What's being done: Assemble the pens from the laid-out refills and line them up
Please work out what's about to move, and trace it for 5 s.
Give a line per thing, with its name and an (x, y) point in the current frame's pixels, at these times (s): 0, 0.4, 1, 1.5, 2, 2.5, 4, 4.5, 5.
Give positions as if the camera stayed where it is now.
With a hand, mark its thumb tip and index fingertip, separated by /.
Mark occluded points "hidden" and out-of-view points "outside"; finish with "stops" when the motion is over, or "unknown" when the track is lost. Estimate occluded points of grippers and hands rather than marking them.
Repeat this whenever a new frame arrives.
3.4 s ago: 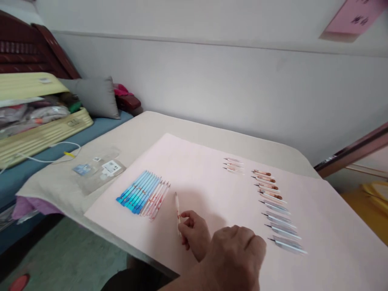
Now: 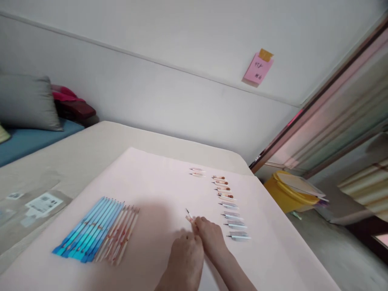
white pen refill: (190, 217) (194, 223) (191, 222) (190, 230) (187, 223) (185, 230) (187, 226) (181, 219) (177, 216)
pale pink pen grip section: hidden hidden (191, 230) (182, 226) (170, 214) (165, 210) (180, 219) (171, 212) (165, 210)
pink patterned pen barrel: (193, 221) (205, 218) (203, 220) (203, 220) (203, 220) (203, 220) (203, 220) (197, 222) (196, 226)
left hand: (192, 248)/(197, 245) (179, 238)/(183, 239) (195, 233)/(191, 227) (187, 222)/(186, 221) (170, 213)/(170, 212) (167, 210)/(167, 209) (183, 218)/(181, 219) (171, 212)/(170, 211) (166, 208)/(165, 208)
right hand: (198, 224)/(197, 226) (204, 220)/(203, 221) (197, 232)/(195, 230) (195, 229)/(193, 235) (194, 233)/(192, 237) (194, 237)/(193, 244) (198, 230)/(197, 236) (203, 227)/(203, 227) (201, 231)/(201, 235)

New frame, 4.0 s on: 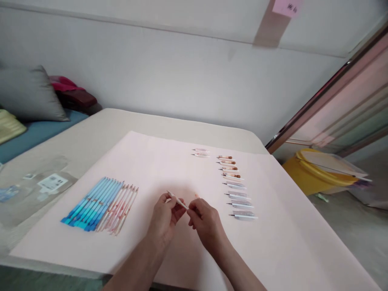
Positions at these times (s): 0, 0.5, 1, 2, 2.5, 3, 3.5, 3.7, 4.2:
white pen refill: (180, 203) (175, 197) (171, 194) (171, 194) hidden hidden hidden hidden hidden
pale pink pen grip section: (173, 196) (165, 190) (159, 188) (166, 189) stops
pink patterned pen barrel: (197, 196) (196, 200) (190, 204) (185, 206) (184, 207) stops
left hand: (177, 196)/(175, 197) (166, 190)/(163, 189) (160, 186)/(158, 186) (170, 187)/(169, 190) (172, 187)/(171, 190) (168, 186)/(166, 187) (170, 187)/(167, 183) (169, 186)/(165, 182) (173, 187)/(165, 181)
right hand: (192, 207)/(191, 213) (202, 204)/(201, 204) (196, 208)/(196, 212) (188, 210)/(187, 208) (188, 208)/(186, 212) stops

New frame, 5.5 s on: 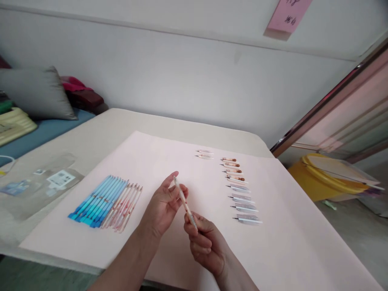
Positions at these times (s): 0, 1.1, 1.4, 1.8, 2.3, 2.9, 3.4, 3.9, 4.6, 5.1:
pale pink pen grip section: (179, 188) (150, 198) (144, 200) (148, 199) (141, 200) stops
pink patterned pen barrel: (190, 217) (147, 220) (138, 221) (141, 218) (131, 221) stops
white pen refill: (204, 156) (204, 156) (204, 156) (204, 156) (204, 156) (204, 156) (204, 156) (204, 156) (203, 158) (195, 194)
left hand: (179, 188)/(177, 173) (197, 216)/(205, 207) (196, 221)/(205, 215) (200, 224)/(209, 217) (203, 226)/(211, 218) (201, 225)/(209, 219) (196, 213)/(206, 210) (202, 219)/(209, 209) (198, 221)/(202, 213) (185, 213)/(189, 210)

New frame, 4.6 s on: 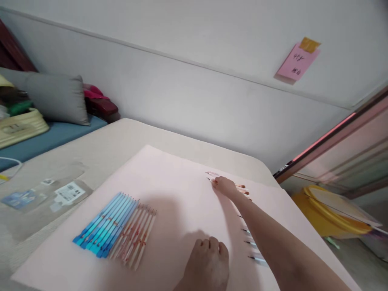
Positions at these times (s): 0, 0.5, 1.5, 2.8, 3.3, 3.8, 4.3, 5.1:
white pen refill: (212, 180) (208, 225) (208, 236) (211, 236) (214, 243) (213, 236) (210, 237) (194, 223)
pale pink pen grip section: hidden hidden (205, 245) (184, 215) (185, 216) (203, 226) (197, 225) (179, 213)
pink patterned pen barrel: hidden (215, 234) (232, 236) (232, 236) (232, 236) (232, 236) (232, 236) (213, 239)
left hand: (219, 261)/(220, 249) (203, 248)/(206, 244) (210, 246)/(207, 241) (183, 214)/(180, 212) (184, 214)/(184, 212) (208, 227)/(207, 226) (201, 226)/(199, 225) (182, 213)/(181, 212)
right hand: (213, 183)/(216, 182) (216, 234)/(216, 236) (211, 248)/(208, 246) (219, 249)/(218, 256) (220, 254)/(220, 260) (218, 246)/(220, 253) (220, 240)/(220, 249) (220, 248)/(215, 247)

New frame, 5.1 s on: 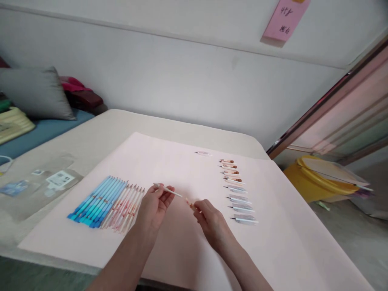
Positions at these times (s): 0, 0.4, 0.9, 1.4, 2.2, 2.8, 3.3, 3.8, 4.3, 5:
pale pink pen grip section: (161, 187) (163, 187) (167, 188) (172, 191) (176, 190) stops
pink patterned pen barrel: (192, 205) (192, 207) (190, 206) (190, 206) (190, 208) (188, 212) stops
left hand: (164, 187)/(163, 186) (167, 186)/(164, 186) (172, 187)/(170, 187) (177, 189)/(176, 191) (179, 188)/(180, 189) (177, 187)/(176, 186) (178, 187)/(175, 187) (176, 187)/(172, 182) (177, 186)/(173, 180) (178, 188)/(173, 178)
right hand: (199, 211)/(194, 211) (200, 213)/(193, 211) (198, 212)/(192, 210) (198, 212)/(192, 211) (196, 213)/(192, 216) (190, 213)/(189, 222) (188, 214)/(188, 222) (187, 215)/(186, 223) (188, 214)/(186, 220) (189, 213)/(185, 218)

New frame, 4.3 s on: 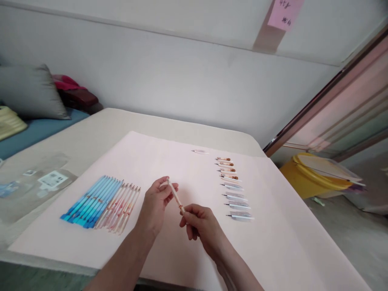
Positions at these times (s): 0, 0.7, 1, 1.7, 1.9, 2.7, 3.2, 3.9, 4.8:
pale pink pen grip section: (173, 189) (173, 189) (173, 188) (174, 190) (171, 186) (174, 188) (158, 194) (139, 200) (138, 201)
pink patterned pen barrel: (183, 212) (183, 213) (184, 219) (181, 221) (179, 217) (180, 217) (159, 220) (134, 224) (130, 224)
left hand: (172, 184)/(169, 178) (173, 186)/(169, 176) (174, 185)/(171, 175) (175, 186)/(170, 176) (172, 185)/(167, 176) (175, 188)/(170, 179) (203, 230)/(210, 223) (214, 242)/(212, 237) (208, 237)/(209, 234)

